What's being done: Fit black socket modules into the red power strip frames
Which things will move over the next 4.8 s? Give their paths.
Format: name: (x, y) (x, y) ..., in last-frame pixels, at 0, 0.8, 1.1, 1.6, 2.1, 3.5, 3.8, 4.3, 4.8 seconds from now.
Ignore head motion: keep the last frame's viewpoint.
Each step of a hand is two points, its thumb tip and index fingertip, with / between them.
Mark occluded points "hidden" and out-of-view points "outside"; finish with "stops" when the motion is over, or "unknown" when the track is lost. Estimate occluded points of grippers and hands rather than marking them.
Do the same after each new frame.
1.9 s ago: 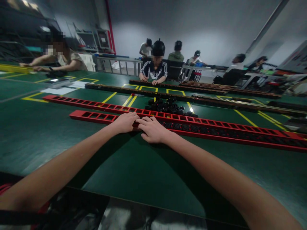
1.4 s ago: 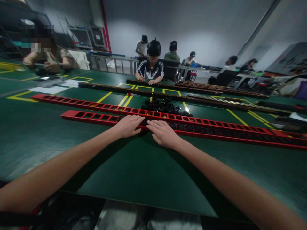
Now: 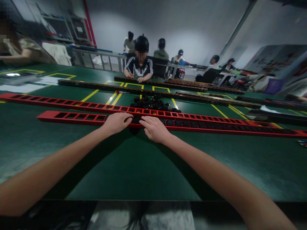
red power strip frame: (163, 123) (164, 123) (162, 124) (163, 124) (164, 123) (156, 125) (152, 125) (146, 123) (146, 124)
left hand: (131, 118)/(132, 117) (134, 124)/(137, 117) (134, 123)/(136, 116) (134, 124)/(136, 116) (133, 124)/(136, 116) (137, 127)/(140, 118) (135, 128)/(140, 118) (130, 127)/(132, 117) (134, 128)/(139, 119)
right hand: (145, 129)/(139, 122) (145, 128)/(138, 122) (146, 127)/(138, 122) (145, 128)/(139, 120) (147, 127)/(152, 117) (144, 129)/(138, 121) (144, 129)/(139, 120) (148, 126)/(147, 119) (148, 129)/(139, 122)

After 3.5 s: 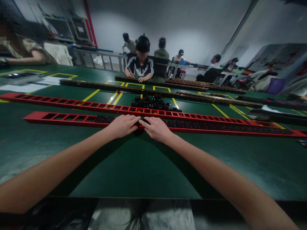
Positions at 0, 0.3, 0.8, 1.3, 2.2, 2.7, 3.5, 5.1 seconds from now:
red power strip frame: (156, 125) (152, 124) (146, 122) (146, 123) (147, 122) (147, 122) (143, 124) (151, 122)
red power strip frame: (137, 111) (137, 111) (137, 111) (137, 111) (137, 111) (137, 111) (141, 113) (135, 136)
left hand: (136, 126)/(140, 118) (135, 127)/(139, 118) (130, 126)/(132, 117) (134, 127)/(139, 118) (133, 126)/(139, 119) (133, 126)/(139, 118) (112, 113)/(113, 108) (124, 125)/(121, 116)
right hand: (144, 128)/(138, 121) (144, 128)/(139, 119) (148, 126)/(147, 118) (147, 128)/(139, 121) (145, 131)/(136, 126) (144, 131)/(137, 124) (188, 122)/(184, 117) (204, 131)/(203, 124)

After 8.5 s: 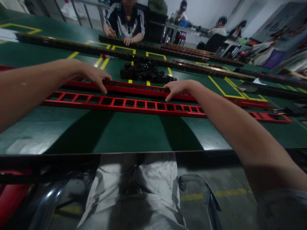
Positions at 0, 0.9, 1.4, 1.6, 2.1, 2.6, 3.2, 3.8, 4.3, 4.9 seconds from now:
red power strip frame: (137, 89) (140, 74) (143, 78) (142, 78) (142, 70) (141, 74) (141, 75) (139, 75) stops
right hand: (164, 102)/(162, 94) (169, 91)/(169, 80) (168, 91)/(169, 83) (168, 91)/(169, 84) (168, 85)/(170, 78) (167, 86)/(167, 79) (167, 88)/(171, 81) (165, 87)/(172, 82) (164, 88)/(170, 85) (164, 87)/(169, 81)

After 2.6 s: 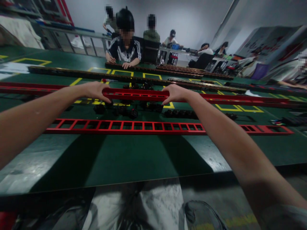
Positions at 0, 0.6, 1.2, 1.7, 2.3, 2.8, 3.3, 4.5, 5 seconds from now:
red power strip frame: (138, 95) (138, 97) (136, 96) (134, 97) (136, 96) (136, 94) (132, 109) (127, 138) (135, 142)
right hand: (163, 105)/(163, 98) (163, 107)/(166, 100) (161, 106)/(167, 101) (160, 107)/(166, 103) (160, 106)/(165, 100) (161, 103)/(166, 97) (171, 107)/(182, 112) (165, 146)/(170, 145) (235, 109)/(238, 107)

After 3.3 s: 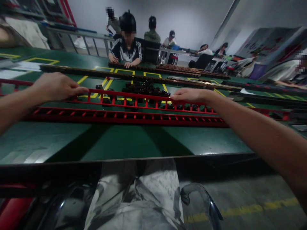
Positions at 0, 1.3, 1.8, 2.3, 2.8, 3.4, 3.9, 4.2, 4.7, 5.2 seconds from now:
red power strip frame: (134, 100) (130, 127) (137, 128) (137, 128) (137, 128) (137, 128) (137, 128) (141, 129) (142, 129) (137, 112)
red power strip frame: (133, 118) (133, 118) (133, 118) (133, 118) (133, 118) (133, 118) (133, 118) (139, 117) (141, 118) (137, 104)
pile of black socket modules: (143, 88) (143, 88) (143, 88) (143, 88) (141, 97) (142, 99) (141, 90) stops
right hand: (168, 98)/(178, 104) (163, 134)/(167, 134) (226, 103)/(230, 102) (205, 94)/(201, 100) (163, 85)/(161, 89) (153, 79)/(152, 85) (168, 104)/(166, 102) (182, 124)/(179, 122) (180, 124)/(181, 125) (170, 110)/(170, 110)

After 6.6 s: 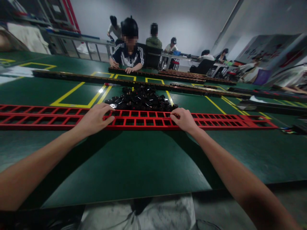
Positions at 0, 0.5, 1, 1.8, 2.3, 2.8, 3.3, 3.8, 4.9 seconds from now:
black socket module: hidden hidden (138, 103) (129, 114) (128, 114) (128, 114) (129, 115) (130, 115) (133, 118)
left hand: (114, 116)/(115, 112) (137, 109)/(139, 103) (137, 106)/(140, 101) (131, 115)/(131, 111) (130, 115)/(130, 112) (130, 116)/(131, 112) (132, 118)/(132, 112) (130, 119)/(134, 109) (135, 123)/(138, 113)
right hand: (171, 115)/(169, 117) (171, 115)/(169, 117) (171, 115)/(168, 118) (174, 118)/(177, 119) (170, 118)/(174, 120) (177, 116)/(177, 118) (175, 115)/(176, 119) stops

